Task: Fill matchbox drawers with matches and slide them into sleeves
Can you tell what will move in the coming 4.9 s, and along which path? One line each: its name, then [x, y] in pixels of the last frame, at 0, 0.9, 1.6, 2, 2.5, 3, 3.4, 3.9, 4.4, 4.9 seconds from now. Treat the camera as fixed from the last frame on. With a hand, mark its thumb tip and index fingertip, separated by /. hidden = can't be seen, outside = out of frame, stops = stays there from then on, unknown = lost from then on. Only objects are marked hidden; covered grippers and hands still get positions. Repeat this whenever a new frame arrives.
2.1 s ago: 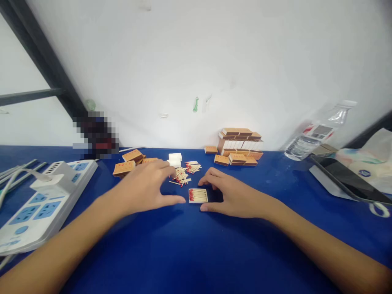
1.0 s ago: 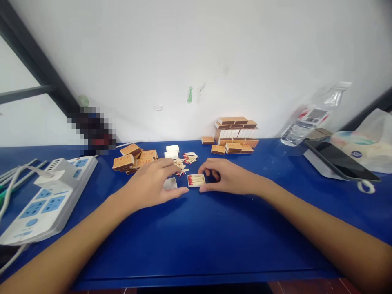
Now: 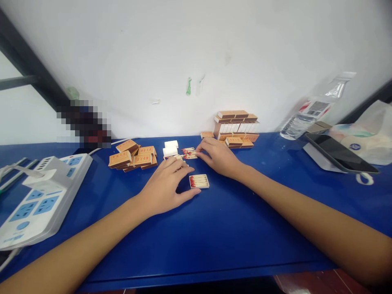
red-tipped match: [193, 152] [195, 174] [195, 177] hidden hidden hidden hidden hidden hidden hidden
red-tipped match: hidden hidden hidden [192, 156] [196, 173] [195, 175] stops
right hand: [198, 152]/[198, 154] [197, 175]/[197, 177] [198, 169]/[201, 170] [195, 156]/[197, 157] [199, 172]/[202, 174] [198, 178]/[200, 179] [196, 176]/[197, 178] [199, 177]/[200, 179] [201, 178]/[204, 181] [199, 174]/[203, 177]

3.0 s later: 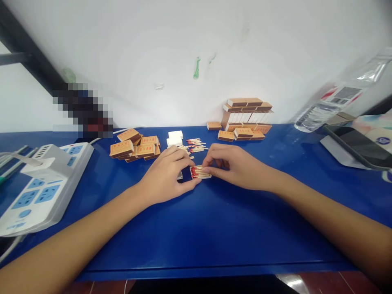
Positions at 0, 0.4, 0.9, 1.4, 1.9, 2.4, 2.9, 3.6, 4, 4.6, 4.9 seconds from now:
right hand: [204, 171]/[205, 173] [202, 169]/[203, 171] [205, 170]/[206, 173] [207, 172]/[210, 174] [205, 166]/[209, 170] [206, 165]/[208, 169] [206, 168]/[203, 170] [206, 171]/[193, 176] [206, 176]/[197, 181] [201, 175]/[195, 173] [203, 173]/[196, 170]

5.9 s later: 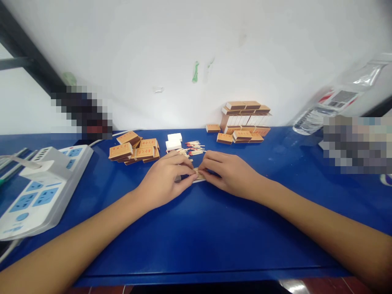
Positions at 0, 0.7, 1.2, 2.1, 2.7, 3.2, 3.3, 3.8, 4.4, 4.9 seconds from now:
white matchbox drawer full of matches: [200, 176] [198, 173] [203, 177] [226, 169] [229, 161] [221, 164] [222, 165] [220, 164] [215, 161] [216, 164]
orange matchbox sleeve: [225, 138] [225, 138] [225, 138] [227, 137] [197, 159] [201, 167] [201, 166] [201, 165] [203, 163] [205, 165]
left hand: [198, 175]/[198, 178] [200, 182]/[198, 167] [200, 180]/[203, 171] [228, 144]/[224, 137] [194, 167]/[193, 153] [201, 179]/[199, 162] [200, 180]/[200, 162] [201, 178]/[198, 159] [203, 177]/[199, 157] [206, 178]/[202, 156]
right hand: [202, 172]/[203, 175] [203, 177]/[199, 168] [210, 168]/[208, 161] [225, 179]/[228, 170] [232, 170]/[223, 158] [224, 174]/[213, 160] [223, 175]/[212, 161] [219, 172]/[211, 159] [223, 153]/[212, 161] [218, 156]/[209, 160]

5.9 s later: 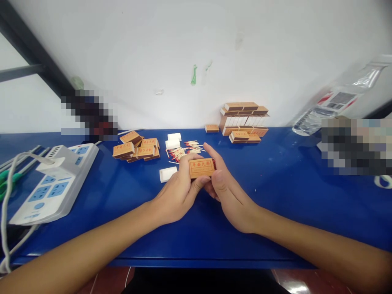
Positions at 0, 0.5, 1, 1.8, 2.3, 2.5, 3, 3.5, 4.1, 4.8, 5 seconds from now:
orange matchbox sleeve: [202, 167] [200, 167] [200, 171] [199, 172] [201, 170] [203, 172] [201, 170] [205, 151] [200, 135] [209, 121] [210, 121]
left hand: [208, 176]/[205, 161] [207, 176]/[201, 158] [206, 180]/[203, 163] [206, 182]/[204, 170] [209, 181]/[207, 166] [210, 183]/[208, 168] [202, 166]/[200, 159] [189, 159]/[183, 148] [193, 166]/[190, 159] [192, 169]/[191, 170] [191, 169]/[189, 172]
right hand: [214, 168]/[204, 145] [210, 175]/[209, 140] [201, 182]/[205, 142] [212, 164]/[191, 161] [213, 162]/[198, 157] [213, 163]/[202, 159] [208, 166]/[198, 153] [208, 157]/[209, 148] [200, 140]/[207, 137] [211, 121]/[209, 122] [209, 129]/[201, 128]

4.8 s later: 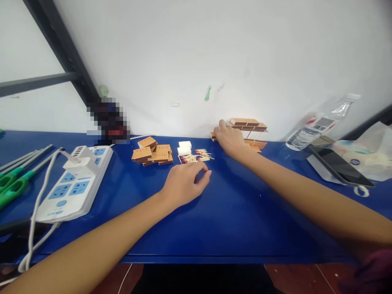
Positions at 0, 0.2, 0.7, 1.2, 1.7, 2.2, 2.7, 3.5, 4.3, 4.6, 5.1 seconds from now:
white matchbox drawer: hidden hidden hidden [183, 183] [210, 172] [210, 178] [219, 188] [212, 179] stops
bunch of red-tipped matches: hidden hidden [202, 152] [202, 152] [202, 152] [202, 152] [202, 152] [204, 155] [210, 175] [210, 176] [211, 179]
left hand: [208, 173]/[205, 175] [207, 173]/[204, 176] [215, 186]/[208, 187] [240, 239]/[221, 234] [207, 172]/[199, 166] [209, 186]/[204, 176] [216, 197]/[213, 188] [211, 187]/[203, 180] [209, 185]/[203, 177] stops
right hand: [220, 132]/[217, 133] [217, 139]/[209, 138] [204, 142]/[201, 141] [193, 191]/[178, 179] [209, 182]/[205, 173] [208, 159]/[210, 155] [213, 156]/[215, 158] [206, 158]/[209, 160] [216, 176]/[216, 175] [218, 176]/[220, 180] [213, 176]/[218, 180]

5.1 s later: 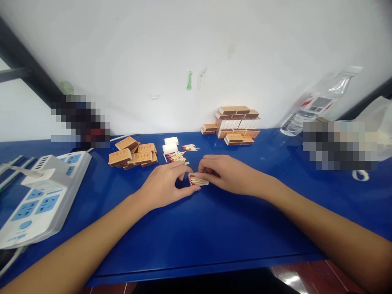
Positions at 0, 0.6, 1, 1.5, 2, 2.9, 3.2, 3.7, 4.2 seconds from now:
small bunch of red-tipped matches: [190, 148] [190, 148] [190, 148] [190, 147] [198, 154] [200, 175] stops
right hand: [200, 175]/[206, 179] [199, 187]/[197, 189] [199, 187]/[201, 188] [191, 151]/[191, 146] [196, 153]/[201, 155] [206, 174]/[208, 174] [205, 174]/[209, 177] [203, 177]/[205, 181] [202, 176]/[203, 180]

